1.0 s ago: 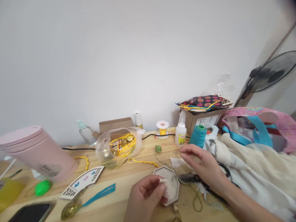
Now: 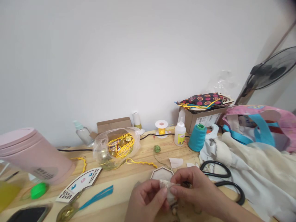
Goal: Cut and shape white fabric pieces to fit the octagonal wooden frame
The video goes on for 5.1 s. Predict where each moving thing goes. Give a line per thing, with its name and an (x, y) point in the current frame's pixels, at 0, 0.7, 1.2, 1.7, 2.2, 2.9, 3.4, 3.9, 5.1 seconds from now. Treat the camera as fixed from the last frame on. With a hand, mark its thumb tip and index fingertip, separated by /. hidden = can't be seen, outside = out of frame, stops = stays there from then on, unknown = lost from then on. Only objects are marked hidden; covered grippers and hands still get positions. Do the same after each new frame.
small white fabric piece: (167, 190) (165, 189) (150, 176) (129, 165) (126, 170) (139, 173) (143, 176) (144, 181) (143, 181)
left hand: (170, 186)/(170, 193) (166, 184)/(167, 189) (156, 176)/(156, 175) (128, 166)/(130, 165) (123, 167)/(129, 166) (135, 168)/(138, 168) (141, 169)/(144, 173) (141, 170)/(146, 180) (142, 170)/(147, 180)
right hand: (169, 188)/(171, 192) (169, 186)/(171, 191) (176, 170)/(175, 175) (179, 163)/(178, 168) (191, 158)/(186, 162) (209, 135)/(204, 133) (168, 144)/(168, 144) (168, 137)/(167, 134) (166, 135)/(165, 133)

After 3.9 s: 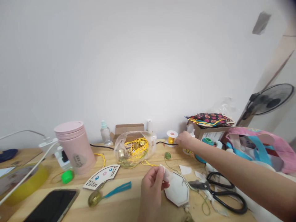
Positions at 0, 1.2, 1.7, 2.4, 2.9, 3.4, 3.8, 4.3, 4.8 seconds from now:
small white fabric piece: (166, 175) (165, 175) (165, 174) (163, 173) (171, 176) (167, 175) (159, 180) (157, 181) hidden
left hand: (164, 166)/(167, 175) (165, 166)/(168, 175) (165, 166)/(167, 175) (163, 166)/(165, 174) (172, 176)/(173, 186) (167, 169)/(166, 176) (161, 171)/(160, 179) (156, 171)/(154, 166) (174, 181)/(174, 174)

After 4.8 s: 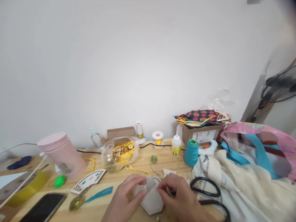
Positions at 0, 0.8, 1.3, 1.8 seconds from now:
right hand: (163, 187)/(159, 190) (172, 170)/(169, 173) (152, 191)/(156, 198) (180, 183)/(175, 186)

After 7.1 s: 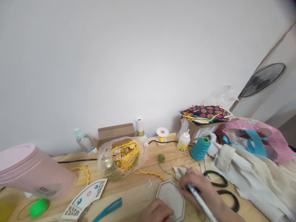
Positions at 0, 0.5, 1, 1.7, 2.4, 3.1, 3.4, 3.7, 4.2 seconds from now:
small grey fabric piece: hidden hidden (171, 196) (168, 196) (164, 193) (164, 193) (164, 193) (163, 196) (165, 199)
blue patterned pen: (199, 199) (193, 196) (191, 198) (200, 184) (191, 189) (190, 188) (192, 185) (183, 201) (176, 202)
right hand: (184, 186)/(183, 186) (189, 177)/(187, 182) (179, 195)/(177, 194) (179, 187)/(174, 188) (171, 186)/(173, 193) (170, 188)/(171, 194) (171, 183)/(172, 191) (172, 198)/(167, 199) (174, 198)/(166, 200)

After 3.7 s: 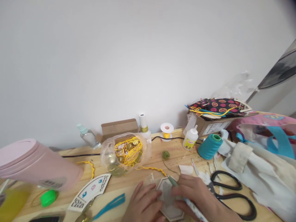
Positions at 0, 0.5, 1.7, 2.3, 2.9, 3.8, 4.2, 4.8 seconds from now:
blue patterned pen: (189, 202) (181, 202) (182, 197) (186, 193) (190, 194) (185, 196) (188, 192) (211, 199)
left hand: (165, 211)/(164, 202) (164, 211)/(165, 204) (161, 209)/(163, 199) (167, 211)/(166, 201) (170, 221)/(168, 196) (170, 221)/(168, 202) (165, 207)/(168, 201) (165, 212)/(171, 201)
right hand: (176, 198)/(171, 199) (179, 197)/(170, 199) (180, 193)/(175, 196) (182, 183)/(176, 187) (181, 181)/(177, 182) (180, 196)/(176, 194) (182, 190)/(177, 188) (185, 188)/(175, 182)

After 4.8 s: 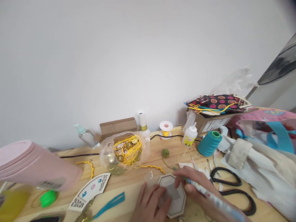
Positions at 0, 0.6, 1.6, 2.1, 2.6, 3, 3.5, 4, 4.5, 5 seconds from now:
blue patterned pen: (210, 197) (197, 181) (196, 181) (196, 180) (195, 180) (195, 181) (196, 179) (196, 180) (196, 180) (197, 176)
right hand: (184, 187)/(174, 180) (176, 185)/(176, 191) (176, 186)/(176, 191) (177, 186)/(177, 191) (177, 185)/(176, 190) (176, 186)/(176, 191) (176, 184)/(176, 190) (176, 185)/(177, 191) (176, 186)/(177, 191) (177, 181)/(177, 186)

